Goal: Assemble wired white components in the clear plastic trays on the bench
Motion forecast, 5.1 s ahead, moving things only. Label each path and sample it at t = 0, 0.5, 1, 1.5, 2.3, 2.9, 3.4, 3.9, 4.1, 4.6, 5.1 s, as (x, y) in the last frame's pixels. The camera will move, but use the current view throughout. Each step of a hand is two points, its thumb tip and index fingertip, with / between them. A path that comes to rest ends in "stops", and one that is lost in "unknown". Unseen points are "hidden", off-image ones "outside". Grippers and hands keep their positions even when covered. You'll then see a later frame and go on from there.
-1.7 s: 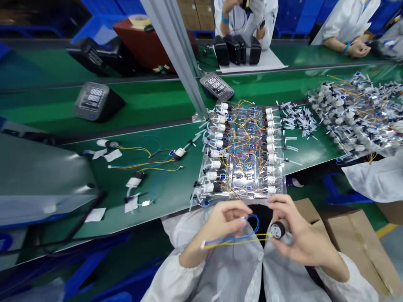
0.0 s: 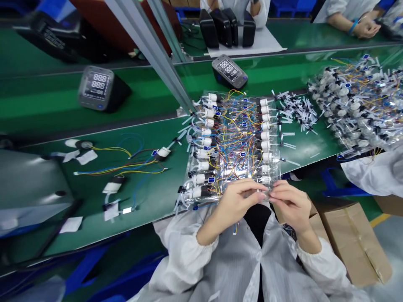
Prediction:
white pump with wires and valve: (264, 191) (264, 182) (264, 181) (266, 184) (264, 184) (264, 183) (264, 184) (264, 184) (263, 185) (263, 183) (256, 186)
left hand: (267, 194)/(268, 191) (264, 194)/(266, 182) (263, 195)/(265, 191) (265, 195)/(265, 191) (261, 195)/(263, 191) (262, 195)/(264, 191) (260, 201)/(268, 198) (260, 197)/(267, 194) (259, 197)/(265, 193) (258, 197)/(264, 193) (233, 224)/(233, 206)

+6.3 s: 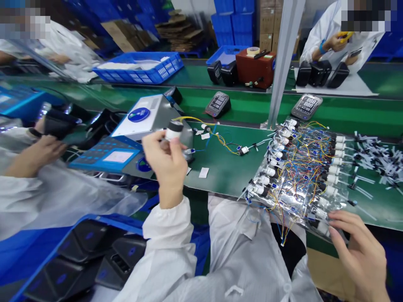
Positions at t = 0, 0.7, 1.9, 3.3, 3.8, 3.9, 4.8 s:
white pump with wires and valve: hidden (342, 206) (351, 211) hidden hidden hidden hidden
white pump with wires and valve: (244, 151) (244, 151) (244, 151) (229, 126) (267, 183) (289, 216) outside
right hand: (330, 229)/(330, 229) (362, 248)/(365, 249) (361, 226)/(364, 224) (387, 280)/(388, 292) (246, 258)/(234, 215) (293, 251)/(279, 204) outside

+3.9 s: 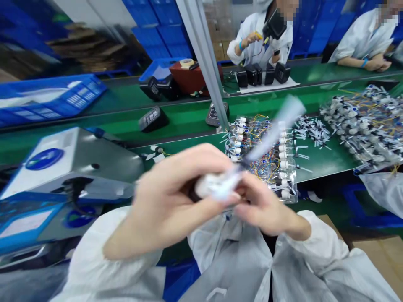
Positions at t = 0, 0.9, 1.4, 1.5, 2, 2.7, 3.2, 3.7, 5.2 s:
white pump with wires and valve: (213, 185) (324, 170) (285, 159) (285, 160) (284, 166) (282, 167) stops
left hand: (245, 196)/(245, 179) (196, 206)/(200, 204) (217, 162)/(215, 154) (238, 161)/(238, 155) (281, 172)/(278, 171) (277, 176)/(279, 174) (276, 175)/(280, 171) (275, 178)/(280, 173) (280, 181)/(280, 175)
right hand: (225, 209)/(216, 183) (349, 163)/(354, 164) (301, 175)/(304, 170) (307, 176)/(308, 174) (288, 174)/(286, 171) (282, 175)/(283, 176) (282, 175)/(281, 177) (280, 175)/(285, 175) (283, 178)/(284, 177)

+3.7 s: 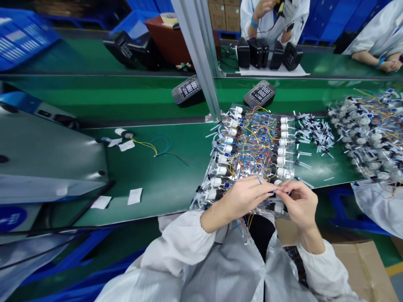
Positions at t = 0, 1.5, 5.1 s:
left hand: (271, 195)/(277, 190) (276, 199)/(276, 189) (182, 160)/(177, 171)
right hand: (277, 190)/(283, 192) (279, 194)/(280, 193) (310, 191)/(324, 181)

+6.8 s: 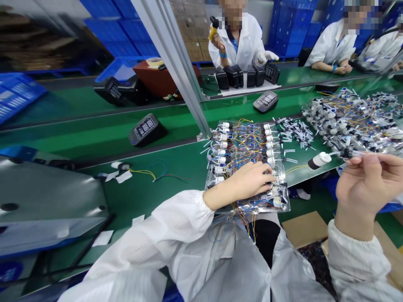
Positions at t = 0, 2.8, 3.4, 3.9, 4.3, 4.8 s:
white pump with wires and valve: (319, 160) (356, 148) (280, 169) (288, 170) (263, 197) (258, 201)
left hand: (270, 188)/(274, 181) (210, 127)/(207, 126) (233, 173)/(229, 165) (268, 169)/(266, 163) (255, 200)/(255, 191) (246, 206)/(247, 197)
right hand: (365, 154)/(376, 159) (383, 156)/(397, 158) (298, 169)/(303, 166) (289, 169)/(295, 166) (260, 197)/(263, 179) (254, 201)/(259, 193)

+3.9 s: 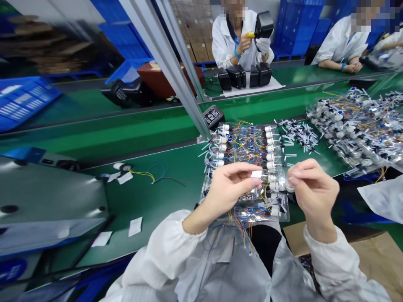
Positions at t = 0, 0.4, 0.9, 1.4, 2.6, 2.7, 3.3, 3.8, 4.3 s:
white pump with wires and valve: (285, 181) (254, 214) (248, 217) hidden hidden (264, 215) (330, 190) (279, 170) (271, 176)
left hand: (263, 180)/(262, 172) (245, 217)/(246, 205) (235, 222)/(237, 212) (236, 218)/(239, 211) (244, 215)/(249, 207) (251, 215)/(255, 198) (279, 193)/(285, 178) (257, 198)/(260, 182) (240, 173)/(238, 179)
right hand: (287, 179)/(293, 178) (251, 212)/(252, 195) (245, 216)/(249, 210) (246, 212)/(246, 212) (252, 212)/(258, 218) (263, 204)/(271, 209) (362, 157)/(395, 156) (280, 157)/(288, 153) (290, 174)/(292, 174)

